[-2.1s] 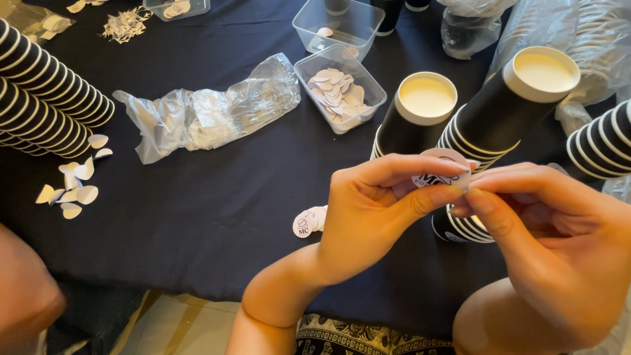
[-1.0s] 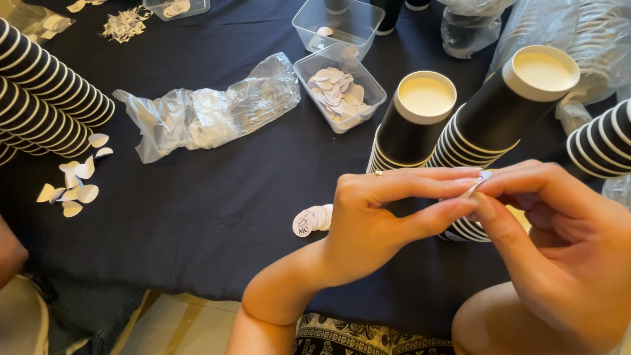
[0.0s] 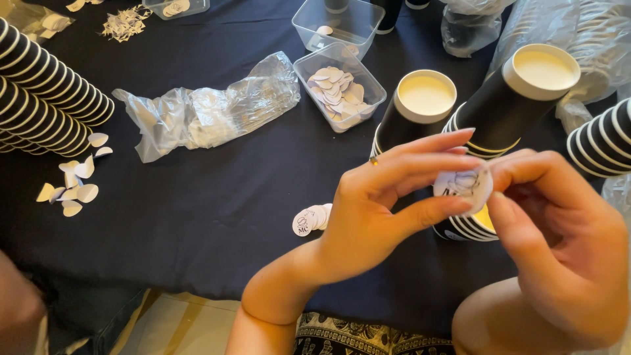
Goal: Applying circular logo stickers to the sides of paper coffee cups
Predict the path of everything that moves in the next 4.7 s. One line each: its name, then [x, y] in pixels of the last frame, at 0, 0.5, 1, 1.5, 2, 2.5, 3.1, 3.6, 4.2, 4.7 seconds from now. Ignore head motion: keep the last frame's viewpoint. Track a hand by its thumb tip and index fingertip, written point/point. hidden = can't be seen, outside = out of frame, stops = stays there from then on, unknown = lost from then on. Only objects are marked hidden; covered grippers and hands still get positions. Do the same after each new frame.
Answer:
round white MC logo sticker: [463, 188] [457, 200] [459, 203] [455, 203] [454, 204] [451, 203] [451, 200] [452, 202] [444, 180] [468, 195]
left hand: [463, 208]/[471, 166] [443, 214]/[440, 202] [459, 229]/[458, 214] [456, 231]/[456, 221] [456, 235]/[458, 224] [453, 233]/[456, 222] [451, 232]/[459, 225] [451, 234]/[460, 224] [453, 196]/[437, 170] [459, 212]/[467, 185]
right hand: [499, 196]/[486, 188] [484, 231]/[470, 208] [498, 226]/[485, 211] [491, 226]/[483, 219] [491, 231]/[483, 223] [490, 230]/[480, 222] [486, 228]/[477, 219] [488, 230]/[476, 226] [481, 205]/[478, 198] [477, 205]/[472, 198]

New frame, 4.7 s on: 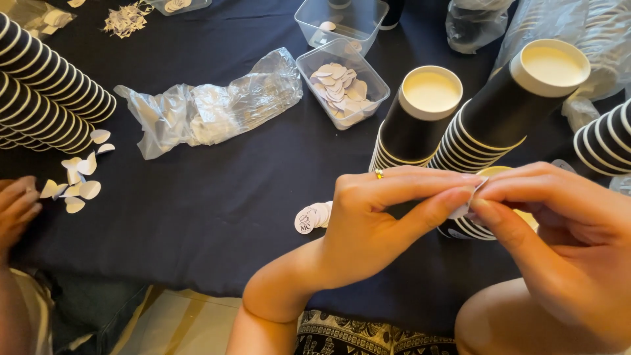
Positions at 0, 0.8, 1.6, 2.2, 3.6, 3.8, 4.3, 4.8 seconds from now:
round white MC logo sticker: [473, 193] [424, 158] [417, 173] [447, 34] hidden hidden [562, 116] outside
black paper cup: [420, 114] [420, 114] [420, 114] [420, 114] [519, 128] [543, 127] [440, 123] [451, 151]
left hand: [464, 210]/[472, 183] [404, 155]/[407, 142] [404, 160]/[397, 129] [426, 162]/[395, 76] [424, 159]/[414, 87] [437, 193]/[396, 61] [411, 181]/[396, 103] [360, 143]/[409, 94]
right hand: [482, 204]/[477, 197] [630, 176]/[628, 179] [437, 176]/[448, 173] [387, 123]/[454, 58] [582, 155]/[597, 68] [612, 184]/[615, 68] [503, 188]/[580, 123] [531, 241]/[575, 154]

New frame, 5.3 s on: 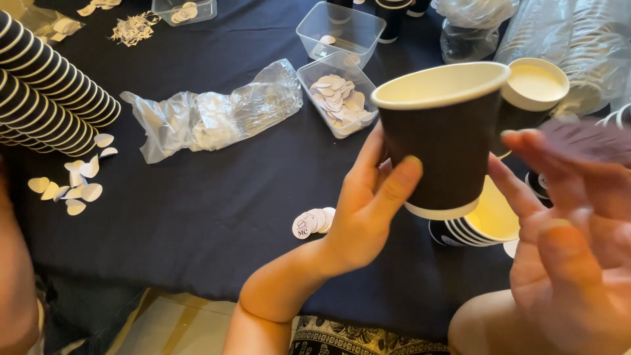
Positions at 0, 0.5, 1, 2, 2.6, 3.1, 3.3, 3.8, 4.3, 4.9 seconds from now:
round white MC logo sticker: [587, 141] [488, 210] [441, 224] [431, 202] [444, 232] [489, 253] [553, 215] hidden hidden hidden
black paper cup: [441, 141] [429, 160] [390, 179] [371, 164] [426, 179] [506, 195] [572, 173] [532, 185] [518, 203] [518, 203]
left hand: [412, 164]/[417, 111] [416, 215]/[407, 130] [393, 258]/[440, 168] [408, 222]/[375, 163] [416, 237]/[394, 141] [463, 250]/[457, 142] [433, 202]/[404, 116] [421, 223]/[371, 133] [421, 237]/[430, 229] [375, 250]/[376, 237]
right hand: [550, 219]/[563, 152] [519, 222]/[512, 224] [467, 229]/[454, 238] [457, 221]/[445, 227] [459, 238]/[485, 128] [522, 245]/[562, 119] [590, 193]/outside [498, 224]/[537, 137] [552, 220]/[603, 154] [515, 262]/[548, 198]

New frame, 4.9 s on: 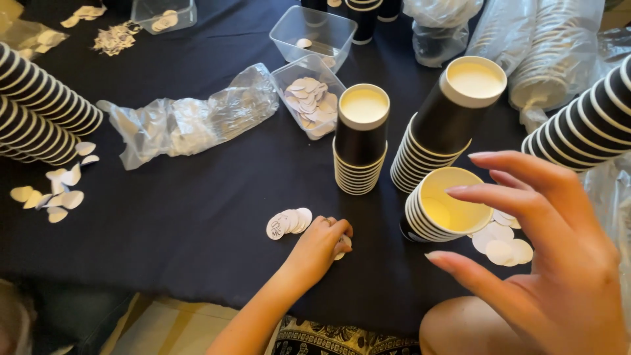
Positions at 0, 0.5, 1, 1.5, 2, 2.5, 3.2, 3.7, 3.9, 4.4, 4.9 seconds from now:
round white MC logo sticker: [343, 245] [373, 232] [385, 192] [383, 183] [385, 183] [386, 185] [389, 188] stops
left hand: [347, 247]/[348, 234] [375, 231]/[364, 214] [363, 201]/[359, 197] [374, 199]/[362, 177] [386, 211]/[365, 178] [385, 218]/[369, 181] [385, 223]/[372, 184] [382, 226]/[369, 188] [383, 225]/[372, 186] [379, 224]/[367, 187] [380, 226]/[368, 190]
right hand: [437, 250]/[462, 187] [405, 253]/[403, 223] [406, 193]/[415, 182] [404, 207]/[405, 192] [414, 213]/[419, 198] [421, 210]/[420, 202] [423, 215]/[421, 207] [425, 219]/[424, 209] [424, 217]/[425, 207] [423, 219]/[422, 209] [425, 221]/[422, 211]

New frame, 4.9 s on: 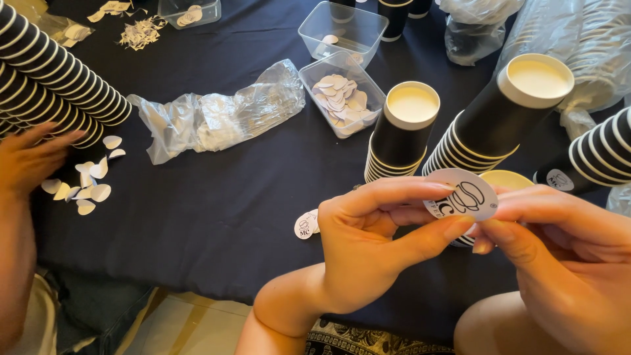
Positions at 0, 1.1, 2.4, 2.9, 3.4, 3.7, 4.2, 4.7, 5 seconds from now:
round white MC logo sticker: [460, 196] [460, 182] [529, 247] [474, 208] [489, 230] [534, 217] [479, 141] [418, 93] [432, 82]
black paper cup: [406, 124] [406, 124] [406, 124] [406, 124] [406, 124] [406, 124] [405, 136] [409, 163] [418, 157]
stack of upside-down black paper cups: [395, 163] [395, 163] [395, 163] [395, 163] [395, 163] [395, 163] [389, 172] [386, 193] [397, 192]
left hand: [456, 232]/[443, 193] [458, 219]/[449, 177] [496, 269]/[512, 252] [443, 202]/[452, 189] [483, 266]/[483, 226] [492, 262]/[466, 187] [404, 181]/[407, 118] [385, 213]/[418, 156] [391, 207]/[425, 158]
right hand: [495, 227]/[490, 216] [491, 214]/[490, 205] [496, 290]/[497, 252] unknown

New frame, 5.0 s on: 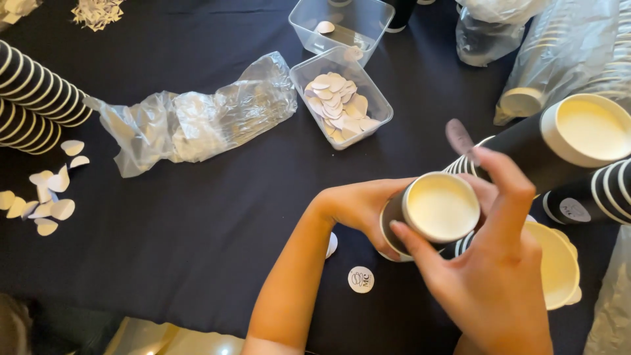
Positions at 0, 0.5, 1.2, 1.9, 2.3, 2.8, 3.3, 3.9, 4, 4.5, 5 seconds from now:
round white MC logo sticker: [460, 139] [506, 181] outside outside outside outside [556, 324] outside outside outside outside
black paper cup: [432, 214] [432, 238] [432, 305] outside outside [505, 354] [505, 351] [488, 327] [489, 332] [491, 345] outside
stack of upside-down black paper cups: [402, 239] [401, 224] [391, 250] [373, 299] stops
left hand: [395, 259]/[435, 199] [378, 265]/[423, 202] outside/[401, 224] [412, 306]/[463, 203] outside/[459, 220] outside/[453, 207] outside/[451, 207] outside/[476, 238] outside/[477, 245] outside/[471, 254] outside/[484, 263]

